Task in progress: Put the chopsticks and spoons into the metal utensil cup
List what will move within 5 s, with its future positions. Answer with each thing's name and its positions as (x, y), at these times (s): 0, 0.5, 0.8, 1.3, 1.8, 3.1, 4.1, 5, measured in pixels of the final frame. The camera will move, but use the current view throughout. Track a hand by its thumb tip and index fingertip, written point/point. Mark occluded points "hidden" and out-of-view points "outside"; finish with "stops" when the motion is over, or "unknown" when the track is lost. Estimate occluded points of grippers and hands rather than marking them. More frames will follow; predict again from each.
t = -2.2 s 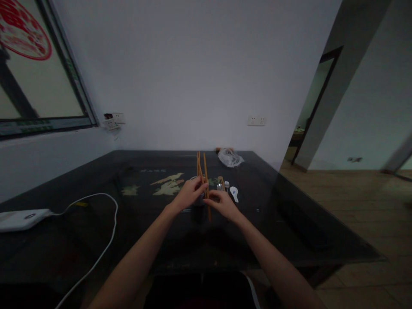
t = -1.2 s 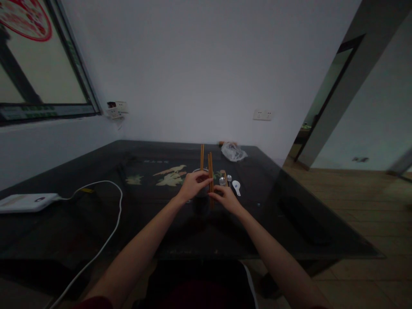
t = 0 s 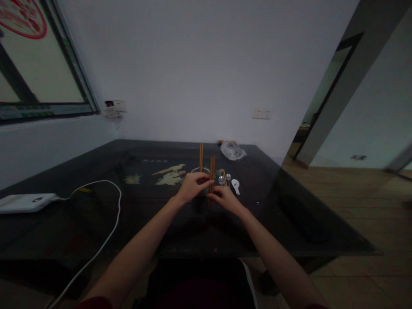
pair of wooden chopsticks: (211, 181) (212, 182) (212, 181) (207, 173) (191, 141) (198, 164) stops
left hand: (213, 182)/(212, 181) (214, 182)/(212, 182) (214, 183)/(212, 182) (210, 177)/(207, 179) (193, 141)/(192, 142) (200, 163)/(198, 165) stops
right hand: (206, 195)/(211, 199) (207, 195)/(210, 199) (207, 195)/(211, 199) (207, 193)/(210, 199) (212, 185)/(213, 178) (199, 193)/(204, 176) stops

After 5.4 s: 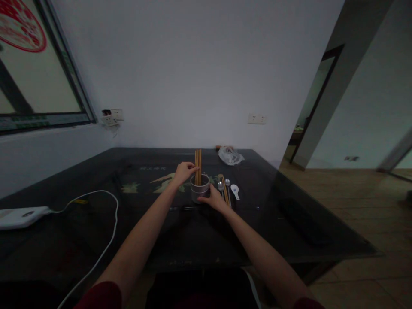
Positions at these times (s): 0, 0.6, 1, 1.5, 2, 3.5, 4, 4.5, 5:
left hand: (199, 168)/(197, 171) (198, 168)/(196, 171) (199, 167)/(196, 171) (199, 169)/(196, 171) (193, 161)/(192, 162) (192, 188)/(191, 186) (188, 185)/(188, 182) (202, 201)/(207, 198) (223, 219)/(229, 208)
right hand: (198, 200)/(204, 181) (198, 200)/(203, 184) (198, 200)/(203, 183) (198, 199)/(203, 183) (198, 200)/(203, 182) (198, 200)/(203, 184) (204, 191)/(211, 175) (223, 178)/(222, 179) (226, 188)/(226, 188)

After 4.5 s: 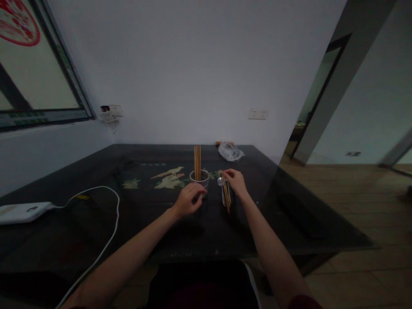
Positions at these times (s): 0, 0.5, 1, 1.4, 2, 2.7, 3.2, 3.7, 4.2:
pair of wooden chopsticks: (226, 191) (226, 191) (226, 192) (225, 192) (224, 192) (225, 192) (225, 190) (225, 182) (219, 181)
left hand: (202, 196)/(207, 193) (223, 214)/(229, 203) (226, 211)/(229, 197) (226, 211)/(228, 199) (224, 211)/(227, 201) (224, 211)/(227, 202) (224, 211)/(227, 201) (224, 202)/(226, 194) (222, 196)/(223, 193)
right hand: (223, 173)/(222, 174) (226, 183)/(226, 183) (225, 187)/(226, 186) (226, 186)/(225, 186) (223, 185)/(223, 186) (225, 186)/(224, 183) (223, 183)/(225, 180) (225, 180)/(225, 178) (220, 179)/(222, 177)

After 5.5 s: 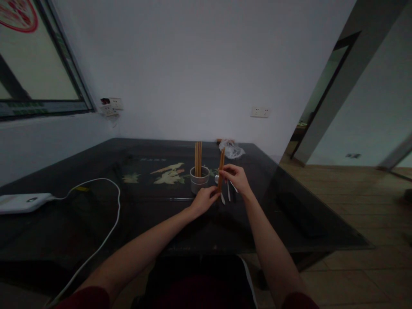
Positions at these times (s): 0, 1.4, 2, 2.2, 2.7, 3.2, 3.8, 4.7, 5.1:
pair of wooden chopsticks: (220, 174) (220, 175) (222, 175) (221, 176) (221, 175) (224, 163) (208, 152) (205, 160) (205, 160)
left hand: (220, 194)/(221, 195) (219, 193)/(219, 195) (217, 191)/(219, 186) (203, 180)/(205, 175) (200, 187)/(192, 170) (203, 189)/(198, 177) stops
right hand: (219, 172)/(220, 172) (219, 175)/(221, 172) (220, 173)/(222, 174) (220, 173)/(222, 173) (220, 173)/(221, 172) (225, 158)/(227, 158) (203, 145)/(208, 148) (201, 158)/(204, 158) (200, 159)/(204, 160)

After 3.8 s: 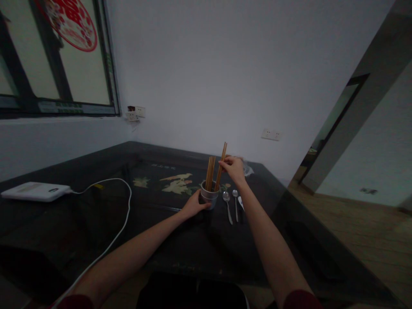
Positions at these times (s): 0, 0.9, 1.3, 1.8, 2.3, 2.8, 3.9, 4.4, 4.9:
pair of wooden chopsticks: (221, 167) (216, 174) stops
right hand: (217, 161)/(221, 164) (212, 172)/(215, 173) (211, 173)/(215, 174) (211, 174)/(215, 176) (211, 174)/(213, 175) (215, 174)/(215, 176) (215, 177)/(215, 178) (219, 178)/(216, 177) (219, 182)/(214, 177)

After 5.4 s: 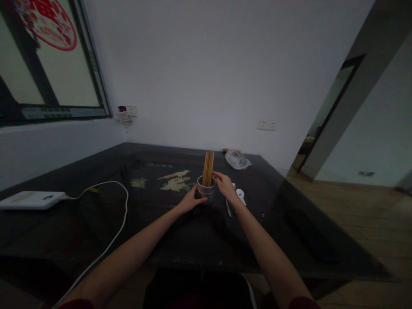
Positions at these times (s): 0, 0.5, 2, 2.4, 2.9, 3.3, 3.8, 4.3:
left hand: (207, 199)/(204, 185) (208, 199)/(205, 185) (207, 198)/(204, 185) (206, 197)/(202, 184) (194, 181)/(194, 177) (198, 186)/(198, 193) (216, 220)/(213, 224) (215, 222)/(211, 225)
right hand: (217, 178)/(211, 172) (216, 179)/(210, 172) (236, 182)/(233, 186) (236, 183)/(232, 187) (235, 183)/(232, 187) (236, 183)/(233, 187) (240, 185)/(237, 187) (242, 195)/(244, 198)

